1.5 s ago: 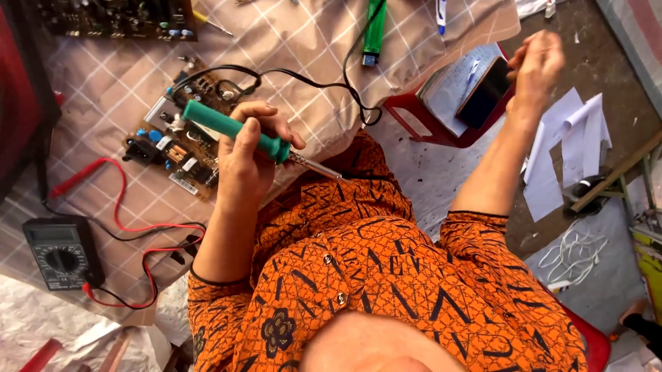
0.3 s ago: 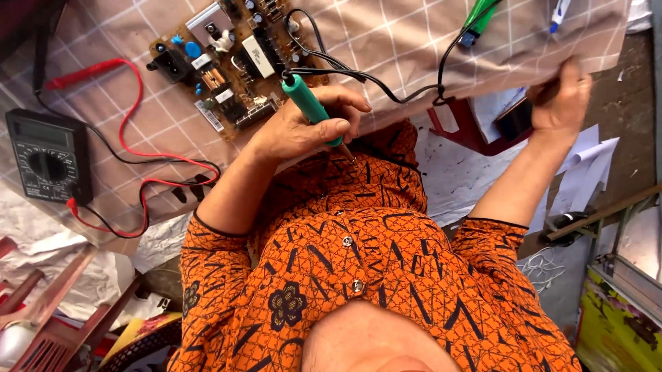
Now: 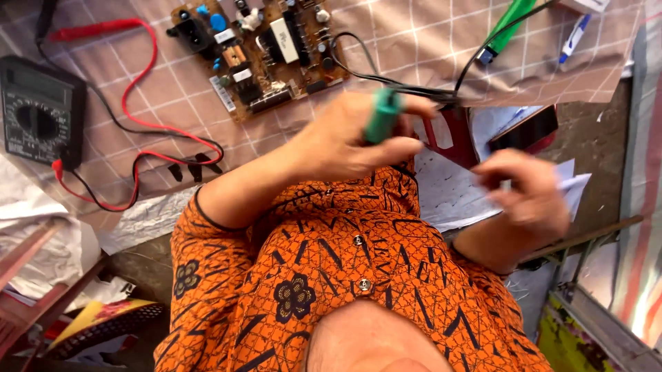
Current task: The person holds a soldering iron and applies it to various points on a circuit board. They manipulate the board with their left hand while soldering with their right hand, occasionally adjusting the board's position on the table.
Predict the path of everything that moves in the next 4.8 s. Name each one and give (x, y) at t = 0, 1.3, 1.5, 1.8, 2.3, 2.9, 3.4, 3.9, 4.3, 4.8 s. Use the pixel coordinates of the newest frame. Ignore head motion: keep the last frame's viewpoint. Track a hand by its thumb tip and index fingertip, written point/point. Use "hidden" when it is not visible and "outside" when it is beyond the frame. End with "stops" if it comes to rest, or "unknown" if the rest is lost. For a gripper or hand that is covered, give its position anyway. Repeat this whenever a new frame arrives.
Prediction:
green-handled soldering iron: (381, 119) (440, 7) (440, 2) outside outside outside outside (456, 1) outside outside
left hand: (421, 146)/(434, 114) (259, 101)/(226, 66) (256, 102)/(221, 68) (263, 100)/(181, 45) (244, 90)/(177, 35) (388, 134)/(408, 124) (306, 67)/(300, 28) (233, 75)/(169, 22) (216, 39)/(195, 4) outside
right hand: (530, 180)/(490, 166) (394, 8)/outside (402, 0)/outside outside outside outside (430, 10)/outside (431, 12)/outside (437, 4)/outside outside

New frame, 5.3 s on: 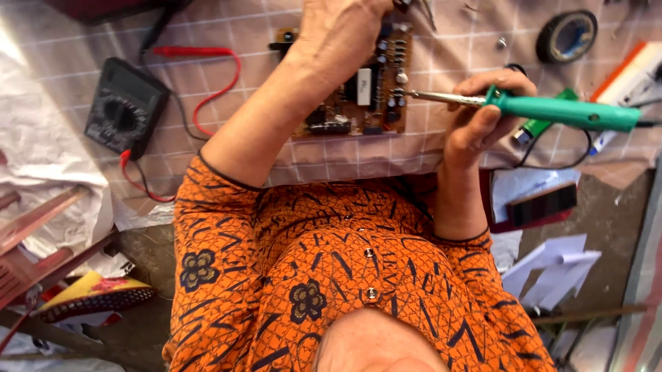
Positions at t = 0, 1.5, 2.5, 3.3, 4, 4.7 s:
green-handled soldering iron: (522, 106) (546, 107) (502, 125) (507, 110) (505, 100) (500, 99)
left hand: (364, 15)/(389, 9) (309, 65)/(288, 33) (309, 56)/(290, 28) (304, 64)/(282, 46) (304, 64)/(279, 50) (303, 68)/(280, 52)
right hand: (495, 107)/(496, 86) (524, 106)/(534, 87) (473, 122)/(493, 101) (487, 111)/(499, 88) (486, 104)/(497, 81) (480, 101)/(490, 78)

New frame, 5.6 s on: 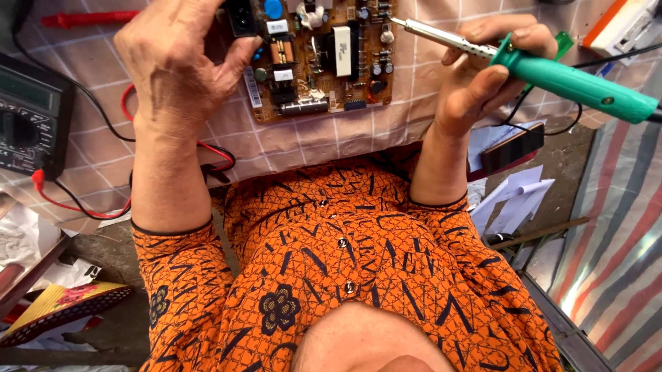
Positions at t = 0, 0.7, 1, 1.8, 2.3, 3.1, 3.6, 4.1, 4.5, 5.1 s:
green-handled soldering iron: (528, 68) (531, 80) (516, 80) (515, 70) (517, 65) (510, 69) (496, 75) (498, 70) (498, 70) (507, 67)
left hand: (256, 29)/outside (256, 30)/outside (257, 31)/outside (255, 34)/(224, 6) (255, 35)/(220, 7) (254, 38)/(218, 17) (255, 37)/(219, 24) (253, 37)/(218, 25) (254, 35)/(220, 27) (254, 32)/(217, 22)
right hand: (503, 72)/(511, 42) (510, 80)/(519, 52) (493, 86)/(506, 54) (492, 71)/(502, 44) (498, 66)/(508, 41) (487, 73)/(496, 44) (469, 82)/(484, 52) (479, 82)/(489, 48) (474, 80)/(483, 49) (488, 72)/(496, 46)

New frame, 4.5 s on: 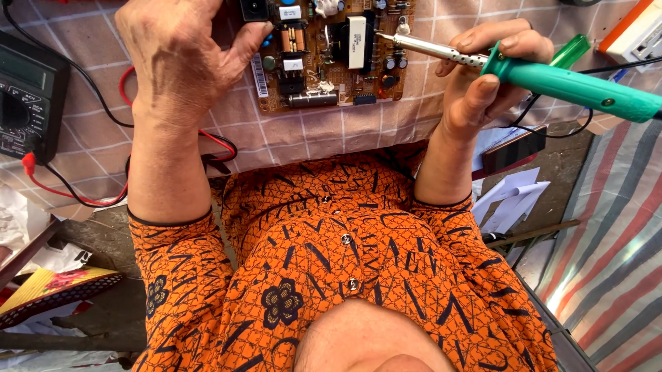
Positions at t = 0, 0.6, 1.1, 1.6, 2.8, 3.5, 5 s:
left hand: (262, 22)/(228, 12) (263, 19)/(225, 7) (264, 18)/(225, 8) (262, 21)/(227, 10) (261, 20)/(221, 13) (261, 20)/(221, 12) (260, 20)/(212, 8)
right hand: (495, 81)/(504, 49) (510, 73)/(518, 46) (506, 86)/(516, 55) (497, 88)/(502, 61) (494, 85)/(503, 55) stops

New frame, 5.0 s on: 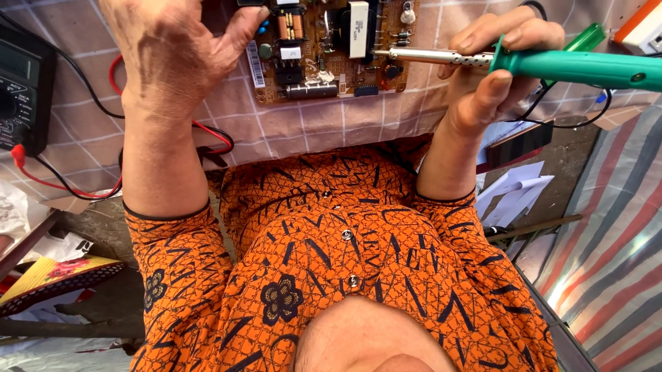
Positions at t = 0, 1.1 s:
green-handled soldering iron: (525, 63) (554, 89)
right hand: (503, 75)/(509, 45) (541, 89)/(547, 69)

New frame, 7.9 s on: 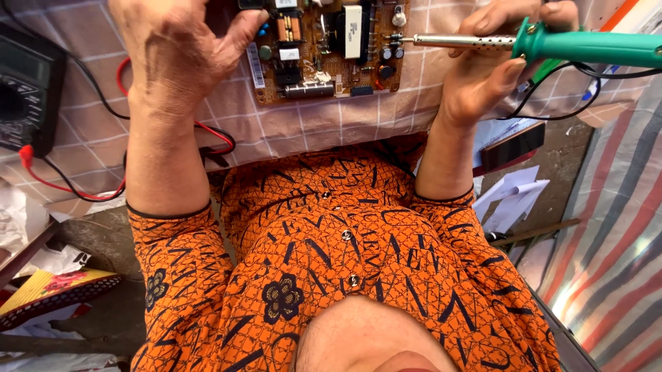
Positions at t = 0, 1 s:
green-handled soldering iron: (548, 45) outside
right hand: (522, 58)/(538, 16) outside

